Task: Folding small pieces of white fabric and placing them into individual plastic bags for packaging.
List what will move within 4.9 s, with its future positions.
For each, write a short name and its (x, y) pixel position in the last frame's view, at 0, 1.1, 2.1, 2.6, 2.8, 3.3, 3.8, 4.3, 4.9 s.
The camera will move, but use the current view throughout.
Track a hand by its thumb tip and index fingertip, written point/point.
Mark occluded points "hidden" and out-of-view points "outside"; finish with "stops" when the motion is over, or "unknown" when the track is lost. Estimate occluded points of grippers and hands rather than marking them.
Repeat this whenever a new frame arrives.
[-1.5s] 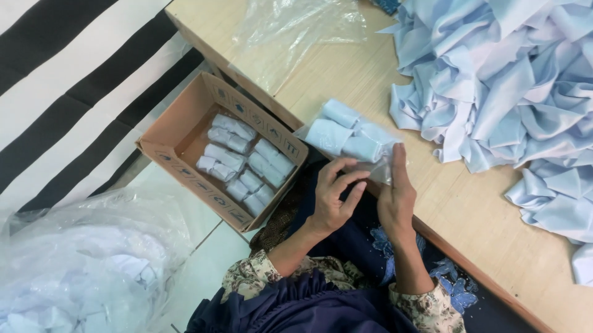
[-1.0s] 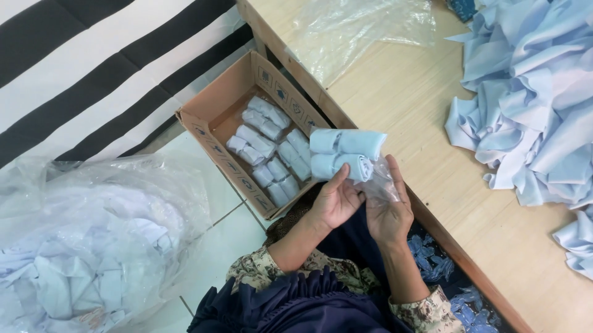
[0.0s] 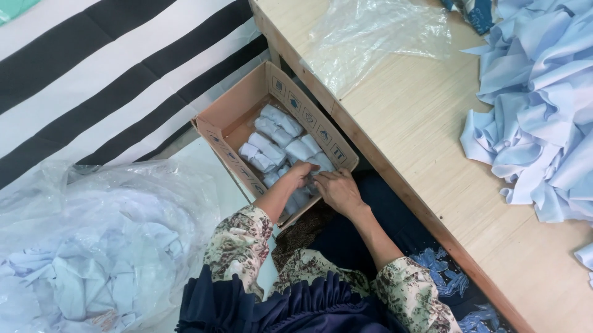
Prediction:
small clear plastic bag: hidden (357, 55) (381, 128) (372, 108) stops
left hand: (321, 167)/(308, 165) (342, 55)/(343, 49) (433, 146)/(438, 129) (478, 169)/(489, 165) (511, 244)/(531, 248) (549, 324)/(558, 321) (526, 299)/(553, 278) (520, 290)/(522, 287) (553, 312)/(569, 307)
right hand: (315, 183)/(314, 177) (344, 130)/(350, 102) (542, 238)/(539, 224) outside (574, 324)/(579, 316) outside outside outside outside

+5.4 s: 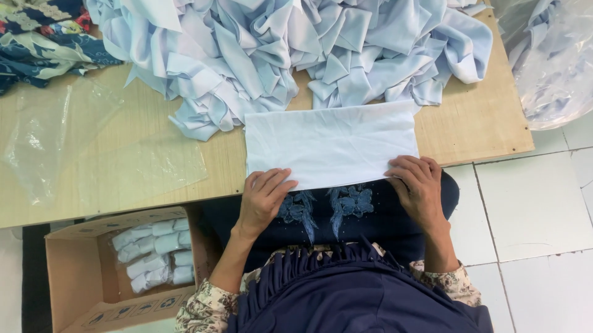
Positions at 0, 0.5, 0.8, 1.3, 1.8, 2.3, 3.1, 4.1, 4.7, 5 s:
white rectangular fabric piece: (331, 146) (333, 151) (333, 151) (334, 151) (335, 150) (336, 158) (345, 158) (337, 159) (329, 160) (336, 160)
left hand: (290, 187)/(297, 179) (281, 190)/(286, 185) (269, 186)/(272, 180) (264, 165)/(264, 162) (271, 132)/(274, 122) (263, 154)/(267, 151) (343, 151)/(354, 140) (302, 165)/(281, 143) (370, 158)/(377, 144) (383, 157)/(393, 141)
right hand: (386, 176)/(386, 171) (399, 174)/(395, 170) (408, 166)/(408, 167) (407, 148)/(411, 149) (400, 122)/(392, 109) (412, 138)/(407, 136) (421, 154)/(403, 149) (378, 149)/(393, 122) (382, 147)/(398, 122) (412, 143)/(414, 122)

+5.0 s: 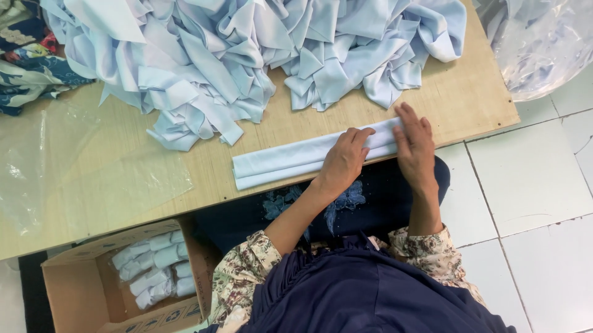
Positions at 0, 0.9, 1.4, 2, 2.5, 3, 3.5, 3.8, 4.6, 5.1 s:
white rectangular fabric piece: (320, 154) (315, 152) (310, 153) (308, 155) (303, 156) (300, 158) (312, 156) (312, 158) (309, 159) (306, 155)
left hand: (366, 146)/(375, 128) (366, 146)/(382, 136) (364, 138)/(371, 129) (364, 123)/(357, 133) (353, 129)/(352, 117) (348, 133)/(350, 123) (326, 144)/(330, 133) (330, 150)/(336, 135) (329, 151)/(330, 135) (322, 162)/(324, 149)
right hand: (395, 128)/(394, 107) (384, 138)/(396, 104) (379, 142)/(387, 105) (361, 148)/(372, 134) (363, 154)/(363, 145) (357, 145)/(370, 137) (354, 137)/(361, 127) (354, 132)/(346, 117) (337, 143)/(350, 136) (335, 138)/(334, 134)

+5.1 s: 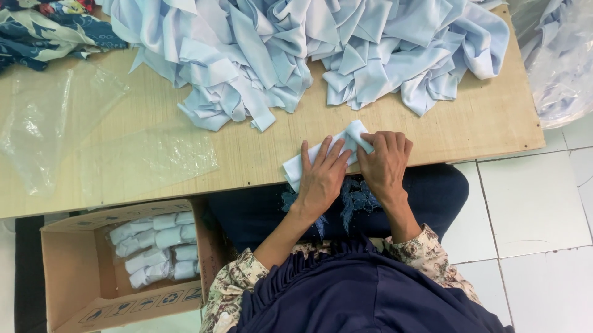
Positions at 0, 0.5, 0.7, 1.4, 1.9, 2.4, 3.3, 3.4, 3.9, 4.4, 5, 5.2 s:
white rectangular fabric piece: (332, 154) (328, 154) (334, 154) (336, 155) (338, 145) (335, 146) (331, 155) (330, 153) (326, 156) (321, 159) (323, 164) (321, 164)
left hand: (347, 162)/(350, 150) (340, 172)/(344, 160) (337, 155)/(341, 144) (326, 142)/(327, 133) (335, 160)/(326, 153) (337, 159)/(333, 160) (326, 161)/(332, 155) (323, 159)/(330, 152) (313, 160)/(315, 156) (310, 154)/(309, 145) (319, 173)/(321, 163) (316, 176)/(319, 167)
right hand: (362, 141)/(363, 136) (352, 146)/(366, 138) (351, 146)/(365, 139) (355, 141)/(364, 135) (354, 127)/(360, 121) (344, 128)/(351, 116) (333, 145)/(336, 128) (332, 143)/(333, 128) (331, 156)/(323, 149) (325, 156)/(325, 137) (328, 176)/(320, 167) (326, 176)/(317, 170)

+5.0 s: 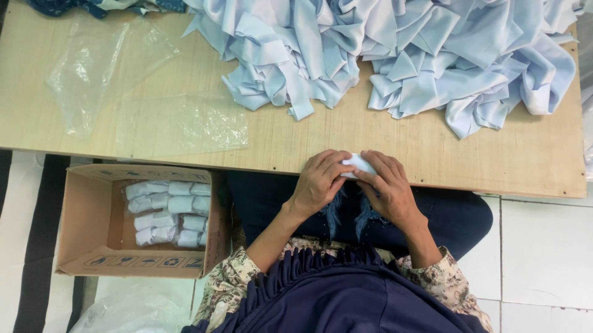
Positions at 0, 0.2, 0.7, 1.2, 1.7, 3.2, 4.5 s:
small clear plastic bag: (184, 126) (184, 126) (184, 126) (181, 125) (242, 143) (241, 129) (220, 129)
white rectangular fabric piece: (357, 166) (357, 165) (353, 166) (344, 162) (329, 147) (265, 123) (196, 115)
left hand: (350, 173)/(355, 164) (347, 176)/(353, 168) (301, 152)/(304, 145) (234, 140)/(229, 138) (281, 159)/(283, 159) (265, 141)/(252, 113) (230, 132)/(221, 105)
right hand: (358, 179)/(353, 168) (357, 178)/(351, 170) (355, 183)/(357, 160) (344, 181)/(346, 158) (325, 164)/(330, 143) (269, 139)/(268, 122) (239, 139)/(217, 108)

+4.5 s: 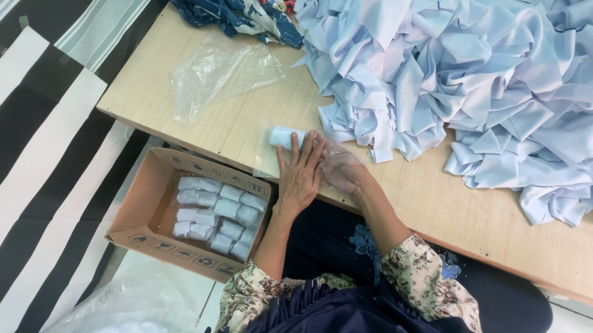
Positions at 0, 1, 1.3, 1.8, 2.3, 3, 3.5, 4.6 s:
small clear plastic bag: (306, 157) (284, 155) (293, 147) stops
white rectangular fabric piece: (288, 139) (260, 130) stops
long white fabric strip: hidden (500, 178) (513, 190) (466, 229) outside (591, 282) outside outside
white fabric piece: hidden hidden hidden (503, 193) (505, 197) (484, 179) (467, 173) (462, 149)
white fabric piece: hidden hidden hidden outside outside outside outside (581, 193)
left hand: (323, 163)/(325, 138) (327, 149)/(323, 126) (441, 197)/(454, 183) (467, 205)/(477, 186) (478, 215)/(497, 191) (465, 159)/(468, 160) (451, 162)/(458, 137) (447, 167)/(481, 137)
right hand: (329, 171)/(316, 140) (534, 179)/(552, 167) (504, 196)/(514, 179) (451, 246)/(453, 244) outside outside outside (536, 205)/(537, 197)

